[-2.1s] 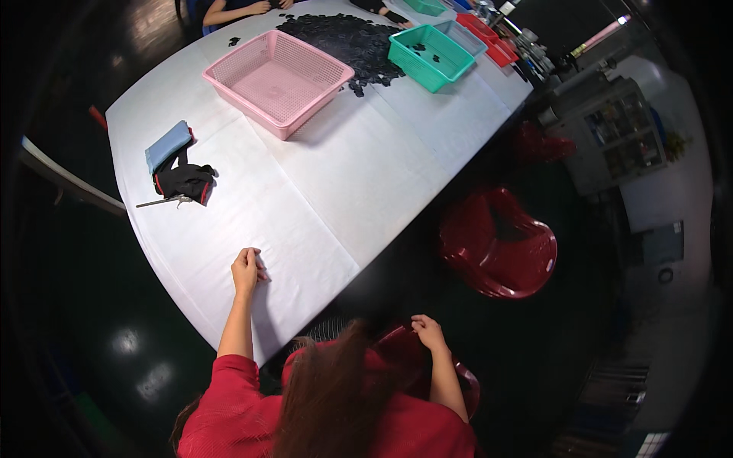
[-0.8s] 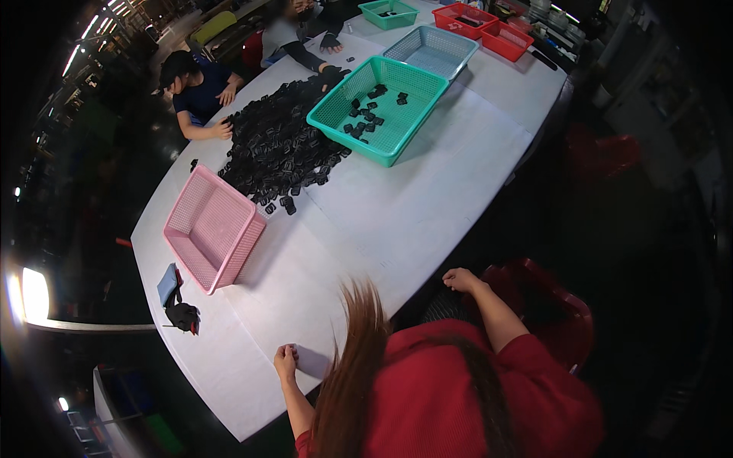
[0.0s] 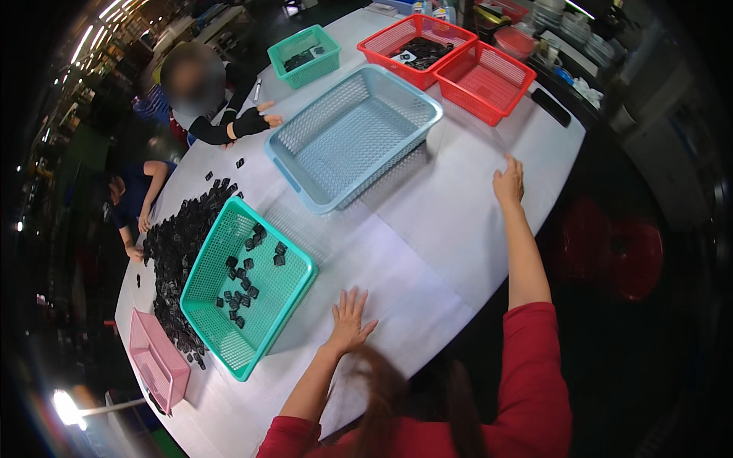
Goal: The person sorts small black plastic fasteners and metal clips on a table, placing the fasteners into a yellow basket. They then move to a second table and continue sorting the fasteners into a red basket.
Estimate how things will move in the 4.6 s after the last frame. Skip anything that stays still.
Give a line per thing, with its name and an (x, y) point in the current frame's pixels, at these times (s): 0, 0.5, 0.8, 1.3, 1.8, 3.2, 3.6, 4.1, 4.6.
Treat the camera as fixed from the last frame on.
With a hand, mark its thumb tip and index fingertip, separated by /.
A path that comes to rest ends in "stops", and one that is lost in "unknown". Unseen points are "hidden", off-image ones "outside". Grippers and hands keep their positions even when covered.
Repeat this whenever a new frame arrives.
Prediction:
red plastic basket: (483, 82) (491, 92) (538, 119) (281, 300) (290, 394) (314, 372) stops
bunch of black plastic buckles: hidden hidden hidden (213, 304) (213, 304) (213, 304) (214, 306) (227, 329) (247, 372)
left hand: (375, 325)/(366, 296) (386, 321)/(377, 293) (357, 348)/(350, 328) (237, 391)/(234, 386) (175, 368)/(182, 363) (181, 338)/(176, 337) (182, 315)/(180, 308) (203, 322)/(203, 313) (227, 368)/(228, 360)
right hand: (499, 172)/(506, 156) (498, 134)/(500, 124) (538, 147)/(544, 138) (362, 364)/(338, 362) (341, 436)/(329, 433) (247, 252)/(259, 233) (215, 263)/(221, 246) (212, 303)/(214, 293) (235, 351)/(232, 343)

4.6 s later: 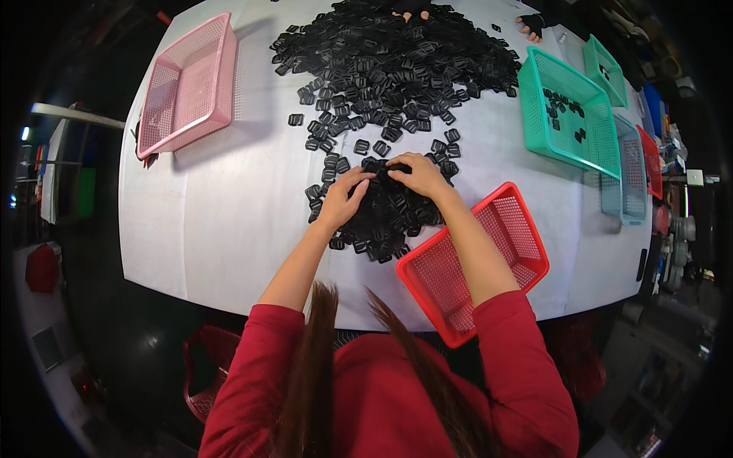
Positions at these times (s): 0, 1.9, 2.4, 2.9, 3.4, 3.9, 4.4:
red plastic basket: (473, 263) (473, 263) (473, 263) (473, 263) (467, 270) (387, 361) (381, 345)
bunch of black plastic buckles: (378, 206) (383, 226) stops
left hand: (365, 183)/(371, 175) outside unknown
right hand: (392, 174)/(391, 162) outside outside (611, 447)/(629, 445) (516, 239)/(521, 224) (464, 363)/(481, 353) (427, 355)/(435, 345)

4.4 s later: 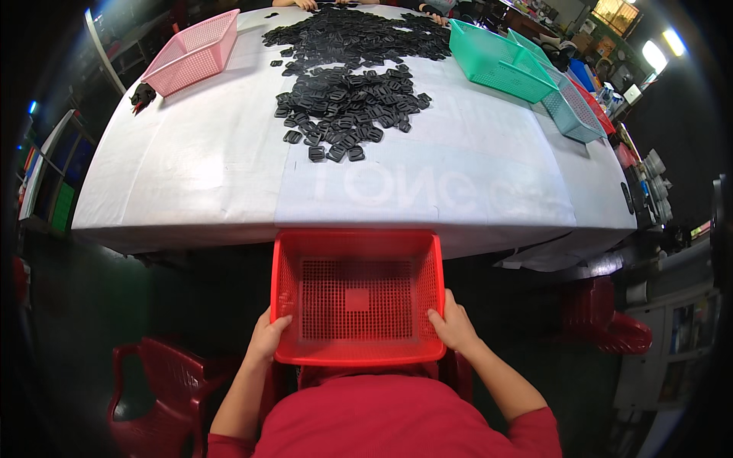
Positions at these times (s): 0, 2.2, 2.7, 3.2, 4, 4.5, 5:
black plastic buckle: hidden (347, 183) (375, 178) (360, 176) (359, 188) stops
black plastic buckle: hidden (388, 189) (411, 180) stops
left hand: (289, 319)/(293, 303) (345, 193)/(349, 179) (379, 195)/(379, 178) (364, 181)/(362, 171) (373, 145)/(370, 137) (352, 147)/(351, 138) (358, 149)/(365, 136)
right hand: (432, 310)/(439, 296) (397, 190)/(399, 182) (393, 170)/(393, 159) (387, 169)/(385, 161) (395, 143)/(389, 131) (415, 162)/(408, 150) (397, 173)/(410, 152)

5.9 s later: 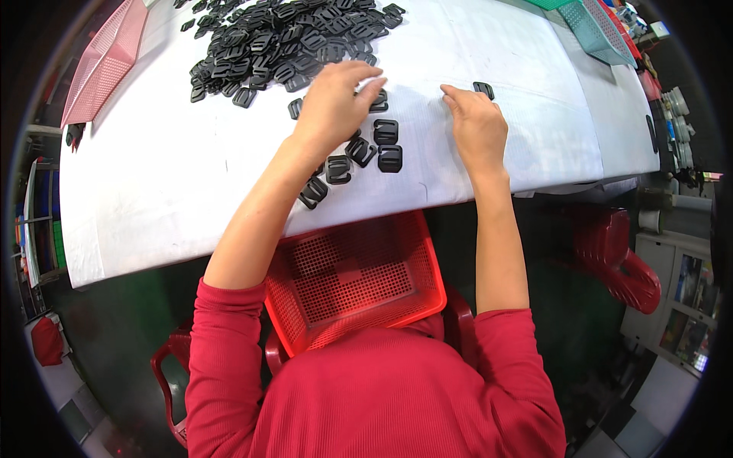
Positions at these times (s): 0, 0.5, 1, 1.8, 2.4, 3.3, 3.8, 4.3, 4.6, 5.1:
black plastic buckle: hidden hidden hidden hidden (298, 159) (310, 192) (300, 202) stops
black plastic buckle: hidden hidden hidden hidden (367, 130) (342, 178) stops
left hand: (378, 83)/(378, 71) (301, 117)/(293, 90) (322, 266)/(334, 228) (330, 94)/(327, 73) (310, 164)/(304, 138) (320, 196)/(317, 175) (297, 178)/(298, 152) (302, 125)/(298, 106) (288, 98)/(284, 81) (260, 87)/(259, 77)
right hand: (441, 106)/(446, 93) (415, 103)/(431, 73) (358, 260)/(344, 223) (334, 121)/(326, 66) (373, 135)/(373, 109) (343, 144)/(342, 127) (339, 135)/(337, 120) (317, 131)/(318, 121) (325, 100)/(329, 88) (319, 93)/(320, 85)

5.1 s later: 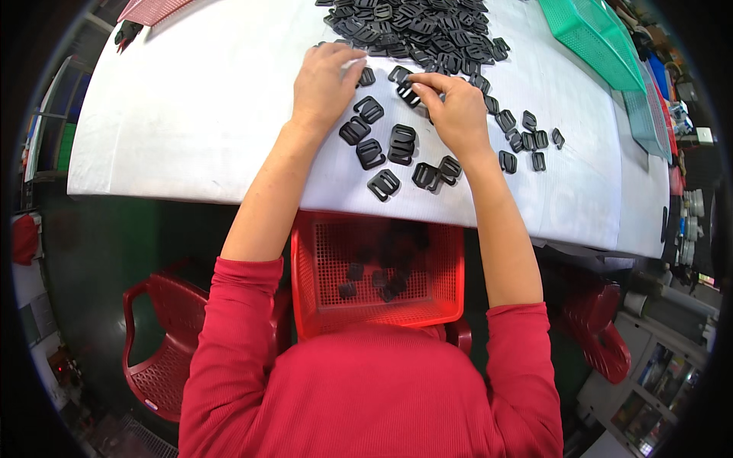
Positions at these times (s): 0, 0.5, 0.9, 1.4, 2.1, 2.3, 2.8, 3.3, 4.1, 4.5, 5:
black plastic buckle: (426, 176) (424, 174) (445, 172) (445, 172) (445, 172) (445, 172) (445, 172) (445, 172) (445, 172) (445, 172) hidden
left hand: (360, 62)/(361, 52) (391, 158)/(402, 141) (392, 158)/(406, 134) (409, 159)/(402, 125) (315, 90)/(321, 75) (313, 96)/(321, 82) (319, 101)/(326, 90) (314, 100)/(322, 91) (316, 101)/(325, 89) (315, 101)/(326, 89) (339, 115)/(346, 96)
right hand: (415, 91)/(416, 84) (425, 186)/(430, 170) (467, 140)/(475, 123) (472, 132)/(481, 112) (446, 121)/(449, 101) (447, 115)/(450, 102) (422, 145)/(424, 126) (442, 132)/(444, 124) (425, 163)/(430, 133) (437, 153)/(443, 128) (416, 151)/(421, 125)

